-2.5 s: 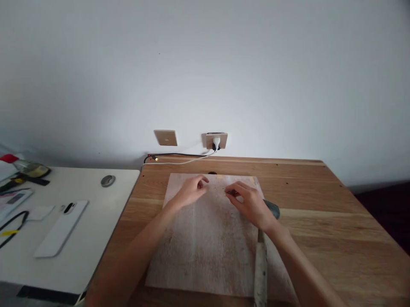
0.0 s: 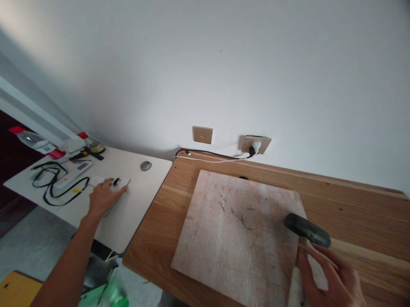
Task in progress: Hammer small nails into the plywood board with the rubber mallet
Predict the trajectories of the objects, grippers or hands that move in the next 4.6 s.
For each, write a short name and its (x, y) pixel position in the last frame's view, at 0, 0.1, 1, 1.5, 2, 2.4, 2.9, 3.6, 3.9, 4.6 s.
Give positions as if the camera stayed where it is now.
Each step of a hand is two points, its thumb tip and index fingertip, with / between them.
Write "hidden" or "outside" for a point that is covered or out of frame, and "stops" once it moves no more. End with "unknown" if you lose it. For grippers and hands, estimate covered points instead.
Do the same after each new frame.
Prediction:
rubber mallet: (300, 260) (300, 260) (300, 260) (259, 245) (253, 242) (236, 236) (225, 216) (248, 231) (248, 231) (310, 246)
plywood board: (243, 233) (243, 233) (243, 233) (213, 220) (209, 219) (200, 208) (203, 212) (221, 224) (251, 244) (253, 224)
left hand: (124, 186)/(112, 178) (124, 186)/(114, 176) (123, 186)/(116, 176) (123, 186)/(115, 177) (127, 186)/(119, 174) (177, 211)/(180, 193) (197, 207)/(197, 186) (202, 217)/(202, 191) (224, 234)/(229, 207) (243, 225)/(245, 201)
right hand: (302, 258)/(302, 248) (302, 259)/(303, 249) (301, 274)/(306, 240) (258, 244)/(264, 222) (250, 240)/(258, 220) (230, 226)/(239, 210) (226, 203)/(230, 192) (259, 231)/(263, 214) (302, 258)/(311, 249) (303, 233)/(299, 229)

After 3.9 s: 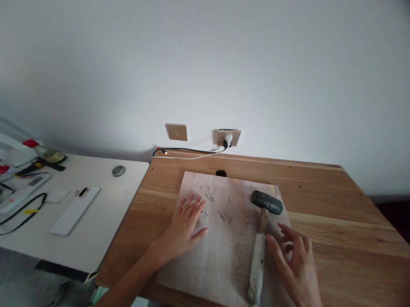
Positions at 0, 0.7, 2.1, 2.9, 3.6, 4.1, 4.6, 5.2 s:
rubber mallet: (261, 238) (275, 224) (295, 228) (293, 225) (293, 226) (291, 221) (288, 216) (284, 219)
plywood board: (227, 233) (229, 214) stops
small nail: hidden hidden (253, 193) (253, 179) (258, 182) stops
left hand: (204, 229)/(206, 202) (221, 216)/(221, 193) (248, 194)/(252, 197) (252, 179)/(255, 179) (256, 182)/(261, 184) (257, 184)/(259, 184) (259, 185)/(264, 177) (257, 184)/(263, 175)
right hand: (269, 236)/(277, 226) (270, 213)/(268, 210) (285, 211)/(284, 223) (286, 211)/(277, 216) (285, 210)/(278, 214) (282, 202)/(277, 206) (281, 199)/(276, 202) (277, 202)/(274, 203)

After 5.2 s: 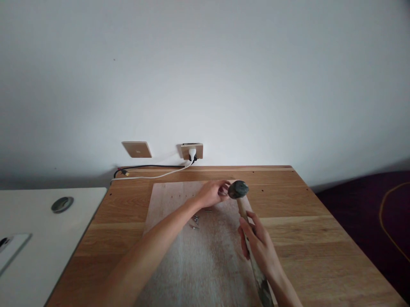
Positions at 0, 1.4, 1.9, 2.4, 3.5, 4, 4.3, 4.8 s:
rubber mallet: (248, 234) (253, 243) (236, 231) (238, 231) (239, 240) (242, 242) (240, 242) (233, 235)
left hand: (226, 196)/(231, 186) (217, 195)/(220, 194) (217, 195)/(222, 187) (217, 195)/(222, 189) (194, 215)/(196, 218) (208, 194)/(212, 194) stops
right hand: (240, 217)/(240, 215) (244, 226)/(243, 225) (227, 216)/(227, 213) (229, 215)/(231, 212) (231, 224)/(230, 223) (234, 226)/(233, 226) (232, 227)/(232, 227) (223, 218)/(223, 215)

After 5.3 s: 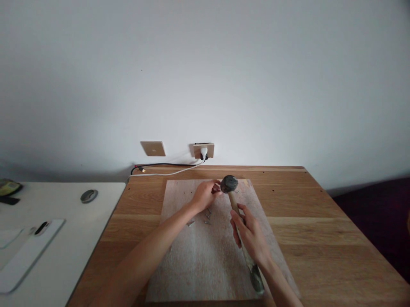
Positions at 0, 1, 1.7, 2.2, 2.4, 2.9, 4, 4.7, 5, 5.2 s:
rubber mallet: (241, 226) (238, 231) (240, 232) (235, 228) (232, 227) (231, 226) (231, 227) (246, 244) stops
left hand: (220, 194)/(223, 187) (208, 213)/(209, 216) (211, 192)/(214, 191) (211, 193)/(214, 186) (210, 193)/(214, 185) (208, 194)/(214, 184) (207, 193)/(214, 185) (208, 217)/(213, 221) (208, 222)/(213, 231) (211, 219)/(214, 223)
right hand: (231, 210)/(231, 209) (227, 216)/(227, 213) (231, 215)/(231, 214) (224, 212)/(225, 211) (220, 212)/(222, 211) (219, 211)/(220, 211) (220, 212)/(221, 212) (237, 231)/(236, 230) (236, 232)/(236, 232) (236, 233)/(236, 234)

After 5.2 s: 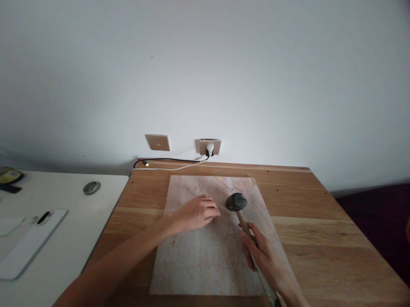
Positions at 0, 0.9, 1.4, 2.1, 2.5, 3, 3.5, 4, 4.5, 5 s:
rubber mallet: (251, 242) (250, 243) (247, 235) (230, 219) (245, 230) (248, 235) (246, 235) (246, 237) (245, 237) (231, 223)
small nail: (218, 214) (209, 187) (209, 187) (206, 187) hidden hidden hidden hidden hidden hidden
left hand: (215, 215)/(218, 220) (207, 189)/(210, 190) (206, 189)/(210, 187) (203, 190)/(213, 178) (211, 210)/(215, 214) unknown
right hand: (241, 231)/(239, 231) (239, 231)/(239, 234) (235, 221)/(233, 224) (218, 206)/(217, 207) (233, 213)/(231, 214) (238, 220)/(235, 219) (236, 220)/(234, 222) (236, 221)/(234, 220) (236, 221)/(232, 220) (220, 210)/(218, 211)

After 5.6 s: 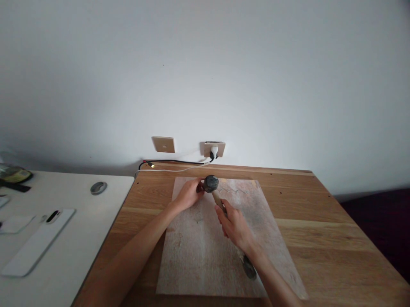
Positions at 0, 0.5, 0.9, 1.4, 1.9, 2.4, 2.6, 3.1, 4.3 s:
rubber mallet: (226, 217) (249, 228) (258, 234) (246, 233) (239, 229) (223, 217) (223, 218) (225, 220) (230, 229)
left hand: (201, 192)/(211, 182) (213, 203)/(218, 196) (232, 238)/(232, 248) (198, 189)/(200, 189) (199, 190)/(201, 190) (196, 192)/(202, 182) (194, 192)/(201, 183) (192, 196)/(199, 191) (191, 191)/(194, 191)
right hand: (216, 207)/(215, 209) (239, 209)/(236, 214) (249, 217)/(247, 220) (236, 218)/(232, 217) (228, 213)/(224, 215) (212, 205)/(211, 210) (210, 206)/(210, 211) (213, 208)/(212, 210) (220, 216)/(217, 218)

